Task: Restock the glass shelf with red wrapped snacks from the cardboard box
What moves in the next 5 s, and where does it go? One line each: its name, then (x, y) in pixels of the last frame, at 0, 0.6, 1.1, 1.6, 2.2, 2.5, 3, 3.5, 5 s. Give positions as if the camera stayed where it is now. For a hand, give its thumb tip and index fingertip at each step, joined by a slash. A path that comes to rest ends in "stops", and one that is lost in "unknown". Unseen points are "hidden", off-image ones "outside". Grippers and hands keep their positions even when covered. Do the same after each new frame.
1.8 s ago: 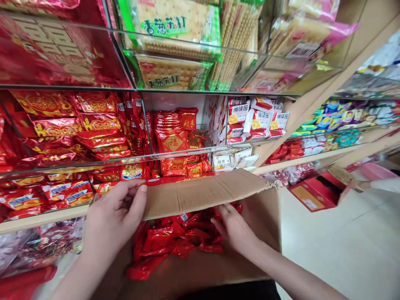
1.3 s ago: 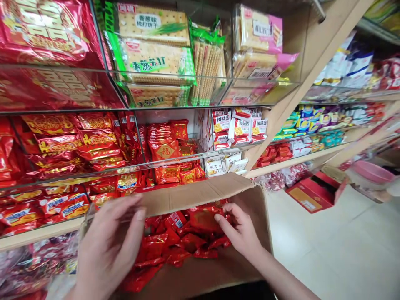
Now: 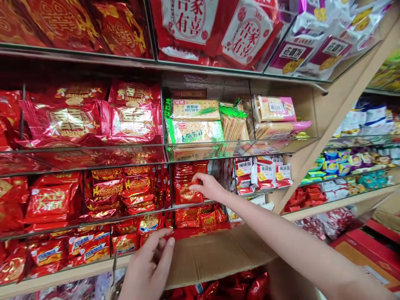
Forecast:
red wrapped snack packet: hidden hidden hidden hidden outside outside (206, 191) (186, 194) (198, 201)
left hand: (176, 242)/(174, 235) (179, 249)/(180, 242) (184, 248)/(180, 245) (185, 251)/(183, 247) (225, 279)/(233, 278) (215, 282)/(225, 287) (167, 240)/(167, 232) (177, 245)/(176, 237) (187, 269)/(202, 277)
right hand: (191, 188)/(193, 185) (188, 199)/(191, 181) (225, 221)/(218, 220) (248, 259)/(239, 249) (263, 295)/(261, 297) (255, 283)/(251, 291) (211, 189)/(211, 183) (194, 199)/(194, 185) (253, 277)/(254, 281)

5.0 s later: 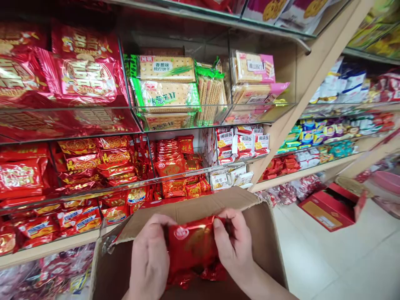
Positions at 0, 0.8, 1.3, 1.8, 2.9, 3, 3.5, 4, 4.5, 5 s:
red wrapped snack packet: (193, 246) (176, 172) (168, 169) (168, 167) (172, 166) stops
red wrapped snack packet: hidden hidden hidden hidden (209, 246) (210, 260) stops
red wrapped snack packet: hidden hidden hidden hidden hidden hidden hidden (163, 263) (205, 267) (195, 176)
left hand: (157, 222)/(175, 229) (129, 202)/(136, 200) (141, 205)/(138, 201) (144, 205)/(143, 204) (180, 263)/(187, 251) (184, 260)/(191, 252) (161, 260)/(163, 244) (165, 263)/(165, 259) (194, 261)/(188, 249) (177, 172)/(172, 180)
right hand: (218, 223)/(218, 226) (188, 171)/(188, 164) (177, 164)/(179, 162) (176, 164)/(177, 157) (220, 246)/(218, 240) (218, 254)/(215, 248) (220, 224)/(219, 212) (201, 248)/(197, 241) (208, 237)/(209, 251) (210, 147)/(212, 170)

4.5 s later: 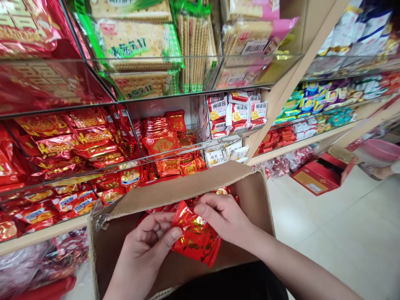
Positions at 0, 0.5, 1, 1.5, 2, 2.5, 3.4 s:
red wrapped snack packet: (195, 235) (179, 143) (178, 138) (180, 146) (184, 147) (188, 150) (186, 154)
left hand: (184, 231)/(179, 221) (154, 142)/(153, 154) (158, 155)/(160, 161) (167, 162)/(167, 165) (171, 168)/(170, 169) (178, 178)/(174, 172) (172, 166)/(171, 172)
right hand: (198, 209)/(200, 221) (192, 111)/(199, 139) (174, 110)/(188, 132) (176, 121)/(182, 137) (180, 123)/(186, 138) (184, 128)/(187, 140) (182, 132)/(187, 145)

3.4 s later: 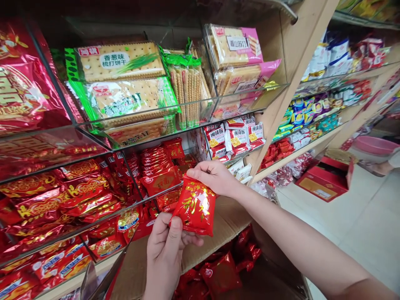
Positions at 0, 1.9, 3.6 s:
red wrapped snack packet: (196, 206) (177, 150) (174, 157)
left hand: (181, 221)/(180, 224) outside (175, 276)/(169, 242)
right hand: (187, 173)/(193, 184) (180, 157)/(186, 139) (218, 267)/(216, 240)

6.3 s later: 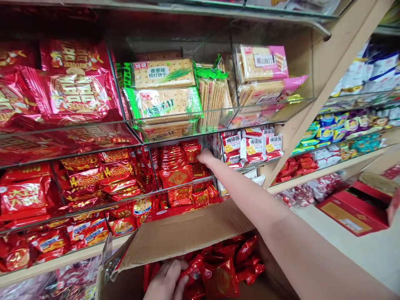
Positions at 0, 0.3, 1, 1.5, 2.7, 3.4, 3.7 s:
red wrapped snack packet: (193, 268) (186, 257) (195, 213) (201, 219) (193, 155) (191, 152) (193, 149)
left hand: (187, 275)/(190, 263) (162, 252)/(155, 220) (176, 206)/(181, 216) (180, 205)/(186, 194) (164, 228)/(166, 220) (167, 252)/(172, 245) unknown

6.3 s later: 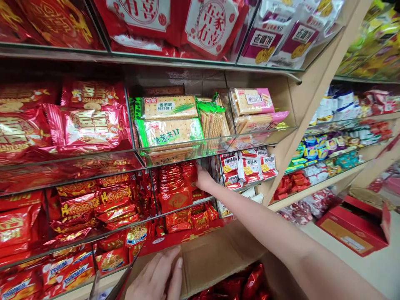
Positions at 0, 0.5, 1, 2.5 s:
right hand: (193, 185)/(196, 165) (192, 190)/(200, 163) (196, 180)/(201, 162) outside

